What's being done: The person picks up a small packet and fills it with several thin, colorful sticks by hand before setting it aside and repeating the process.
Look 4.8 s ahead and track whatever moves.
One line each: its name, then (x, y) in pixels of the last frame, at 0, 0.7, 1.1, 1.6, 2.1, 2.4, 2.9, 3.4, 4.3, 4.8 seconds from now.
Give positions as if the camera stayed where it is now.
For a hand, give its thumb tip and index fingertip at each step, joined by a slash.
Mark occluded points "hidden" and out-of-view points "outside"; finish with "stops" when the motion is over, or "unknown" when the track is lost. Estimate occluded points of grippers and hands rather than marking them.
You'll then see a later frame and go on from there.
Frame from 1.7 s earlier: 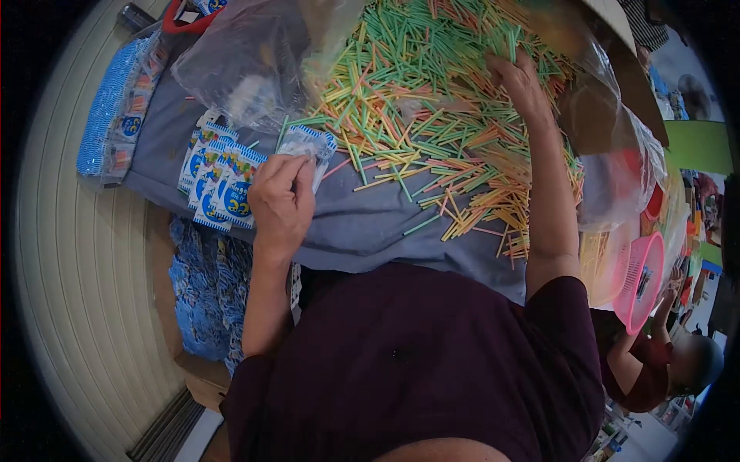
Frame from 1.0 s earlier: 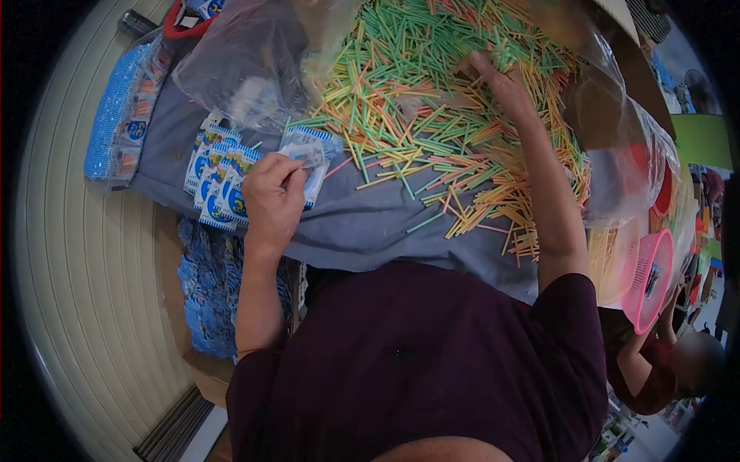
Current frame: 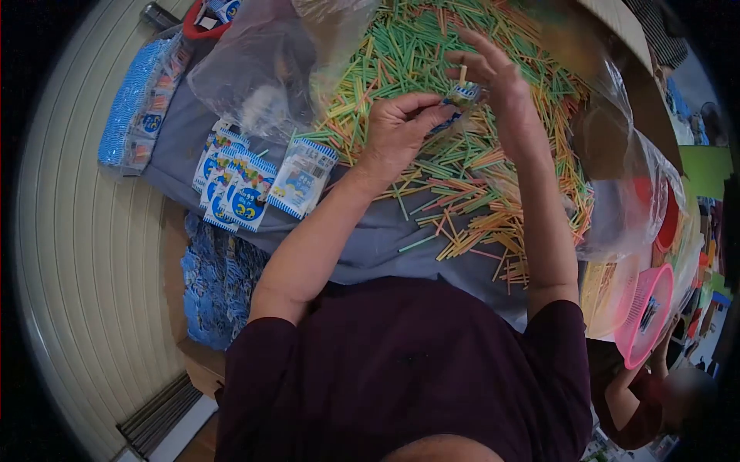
small blue and white packet: (454, 106) (402, 132) (389, 165) (372, 173) (370, 177) (343, 176) (357, 206) (369, 213) (398, 217) (382, 206)
left hand: (449, 110)/(451, 98) (395, 128)/(400, 118) (369, 168)/(372, 157) (353, 179)/(354, 166) (349, 185)/(352, 168) (324, 181)/(324, 165) (358, 219)/(351, 201) (353, 222)/(353, 215) (368, 225)/(371, 212) (373, 217)/(367, 206)
right hand: (498, 63)/(452, 44) (416, 118)/(402, 76) (414, 134)/(399, 113) (396, 165)/(376, 147) (387, 164)/(363, 144) (352, 171)/(343, 116) (360, 227)/(324, 209) (386, 231)/(363, 225) (480, 200)/(488, 178) (397, 209)/(388, 194)

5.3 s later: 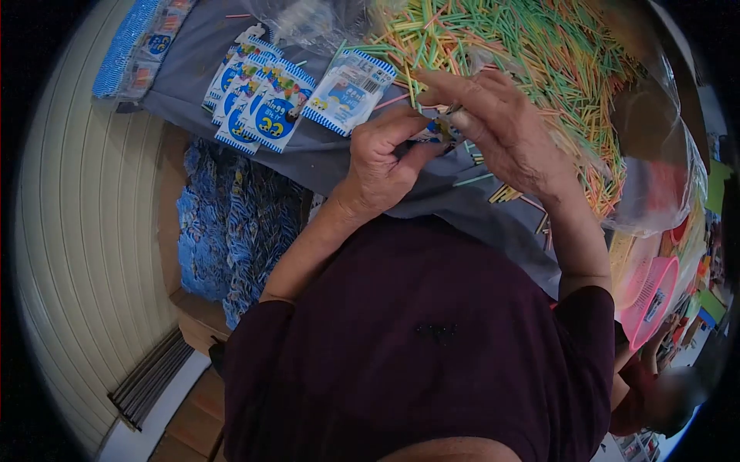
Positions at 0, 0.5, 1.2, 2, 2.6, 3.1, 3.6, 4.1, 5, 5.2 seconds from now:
small blue and white packet: (439, 129) (413, 123) (277, 88) (268, 106) stops
small blue and white packet: (349, 91) (349, 91) (349, 91) (363, 76) (366, 74) (352, 78) (418, 65) (546, 35) (535, 25) (547, 30)
bunch of thin colorful sticks: hidden hidden hidden hidden (553, 61) (588, 53) (614, 65) (627, 39) (596, 31) (619, 39)
left hand: (436, 148)/(437, 130) (389, 120)/(397, 124) (272, 83)/(270, 86) (373, 105)/(379, 92) (371, 89)/(373, 85) (354, 99)/(364, 83) (404, 75)/(400, 64) (537, 46)/(533, 38) (527, 28)/(524, 20) (538, 28)/(535, 20)
right hand: (447, 120)/(424, 90) (418, 127)/(400, 67) (392, 108)/(372, 94) (525, 118)/(510, 75) (558, 78)/(558, 54) (555, 37)/(547, 31) (607, 43)/(564, 18) (642, 25)/outside (585, 3)/outside (622, 24)/outside

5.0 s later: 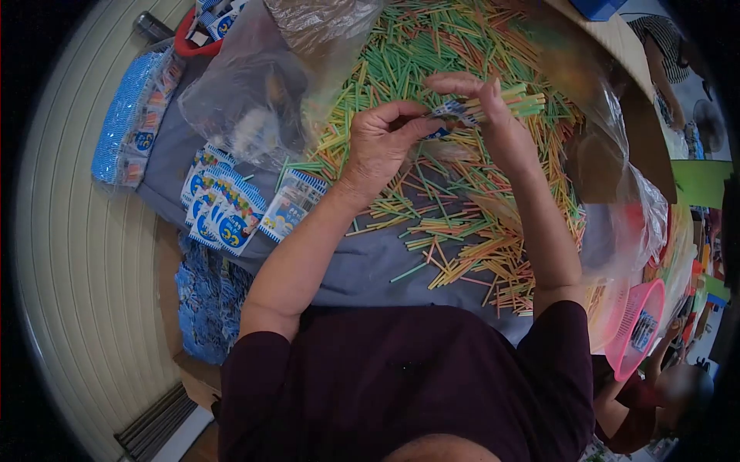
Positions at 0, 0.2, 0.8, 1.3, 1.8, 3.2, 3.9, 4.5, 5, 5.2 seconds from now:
small blue and white packet: (445, 117) (455, 121) (436, 125) (417, 129) (311, 205) (231, 221) (231, 221) (231, 221) hidden hidden
small blue and white packet: (291, 206) (291, 206) (291, 206) (291, 206) hidden (294, 199) (406, 154) (436, 137) (242, 203) (241, 214)
small blue and white packet: hidden hidden hidden hidden hidden hidden (286, 214) (286, 214) (286, 214) (296, 200)
bunch of thin colorful sticks: (509, 105) (524, 116) (490, 103) hidden hidden hidden hidden hidden hidden hidden
bunch of thin colorful sticks: hidden hidden hidden hidden hidden (493, 123) (467, 137) hidden hidden hidden
left hand: (435, 125)/(434, 114) (444, 124)/(444, 112) (433, 130)/(435, 117) (409, 122)/(418, 114) (310, 222)/(301, 198) (299, 224)/(299, 219) (394, 176)/(389, 163) (410, 150)/(411, 138) (238, 204)/(229, 195) (311, 224)/(304, 210)
right hand: (489, 78)/(429, 87) (525, 99)/(447, 72) (445, 99)/(416, 96) (432, 117)/(422, 73) (334, 212)/(317, 205) (472, 111)/(473, 115) (472, 98)/(394, 112) (450, 117)/(426, 50) (424, 71)/(438, 53) (413, 70)/(438, 62)

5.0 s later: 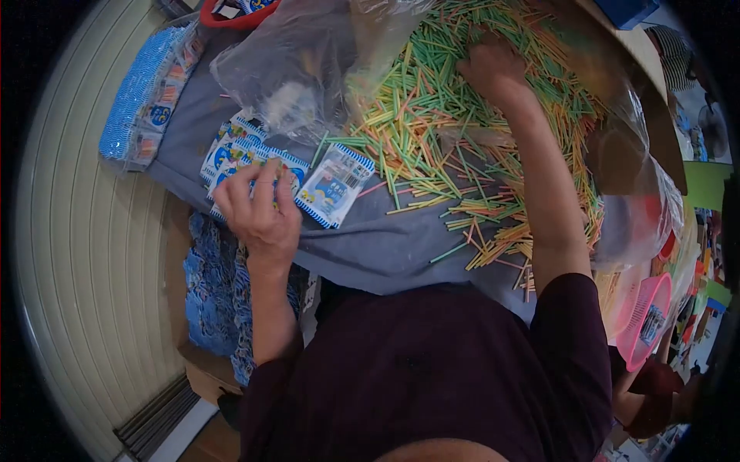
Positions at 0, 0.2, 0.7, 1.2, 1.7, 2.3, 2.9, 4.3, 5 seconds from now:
small blue and white packet: (334, 185) (343, 172) (340, 175) (347, 168) (343, 173) (471, 142) (493, 127) (512, 112) (279, 195)
bunch of thin colorful sticks: hidden hidden hidden (500, 51) (539, 89) (556, 127) (556, 113) (552, 82) hidden
left hand: (277, 174)/(270, 163) (353, 199)/(348, 184) (341, 190)/(341, 193) (343, 190)/(345, 181) (339, 192)/(340, 187) (456, 156)/(452, 143) (478, 143)/(478, 129) (514, 126)/(516, 110) (292, 196)/(291, 180)
right hand: (465, 59)/(477, 43) (455, 57)/(476, 52) (450, 62)/(469, 65) (481, 61)/(485, 62) (509, 78)/(497, 80) (554, 106)/(496, 113) (529, 100)/(473, 105) (525, 67)/(475, 58) (494, 125)/(494, 102)

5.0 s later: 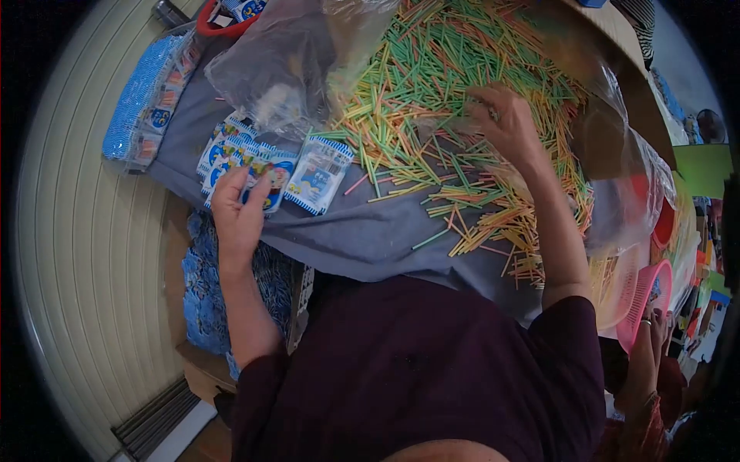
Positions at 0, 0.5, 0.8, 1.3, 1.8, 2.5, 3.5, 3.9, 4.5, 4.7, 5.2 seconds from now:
small blue and white packet: (264, 182) (250, 189) stops
small blue and white packet: (318, 173) (324, 157) (320, 157) (323, 160) (322, 158) (323, 160) (446, 128) (482, 129) (497, 127) (496, 119) (494, 128)
bunch of thin colorful sticks: hidden hidden hidden (488, 51) (505, 43) (506, 70) (543, 111) (546, 119) (548, 101) (540, 97) hidden
left hand: (276, 183)/(275, 169) (333, 185)/(324, 179) (326, 177)/(324, 179) (324, 170)/(325, 167) (321, 180)/(322, 166) (318, 176)/(317, 175) (429, 143)/(429, 129) (463, 137)/(468, 124) (470, 135)/(478, 121) (473, 119)/(482, 108) (494, 145)/(494, 109)
right hand: (468, 111)/(468, 91) (447, 92)/(452, 61) (443, 85)/(448, 60) (460, 56)/(459, 48) (478, 36)/(475, 44) (484, 54)/(463, 63) (548, 92)/(489, 79) (539, 119)/(475, 100) (540, 84)/(484, 106) (520, 96)/(467, 80) (514, 46)/(474, 48)

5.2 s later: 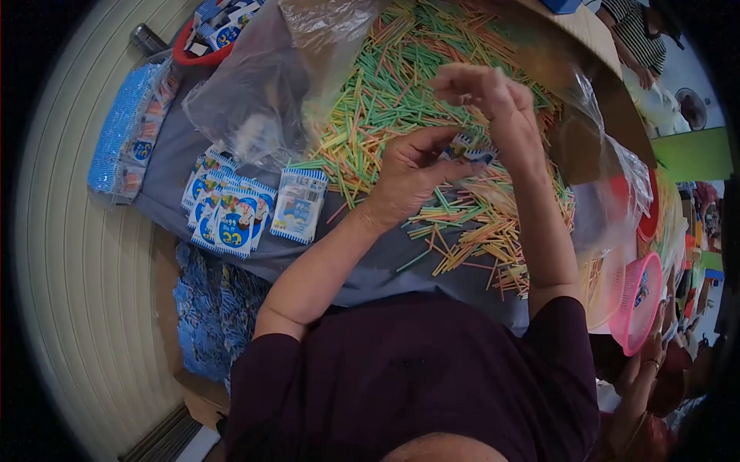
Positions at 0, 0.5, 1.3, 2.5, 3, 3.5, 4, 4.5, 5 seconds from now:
small blue and white packet: (468, 150) (382, 168) (244, 224) (249, 227) stops
small blue and white packet: (298, 204) (298, 204) (298, 204) (299, 183) (306, 187) (308, 186) (312, 188) (340, 178) (465, 137)
bunch of thin colorful sticks: hidden hidden hidden hidden (467, 106) (478, 131) (492, 112) (524, 100) (530, 116)
left hand: (468, 169)/(467, 132) (391, 188)/(387, 156) (232, 226)/(229, 223) (311, 201)/(310, 203) (316, 211)/(319, 203) (318, 212)/(321, 200) (310, 210)/(311, 203) (329, 199)/(320, 196) (454, 160)/(447, 150)
right hand: (484, 69)/(444, 72) (412, 171)/(395, 166) (358, 201)/(334, 181) (473, 118)/(471, 102) (453, 111)/(471, 81) (461, 127)/(468, 113) (475, 114)/(474, 101) (490, 100)/(483, 97) (528, 96)/(457, 94)

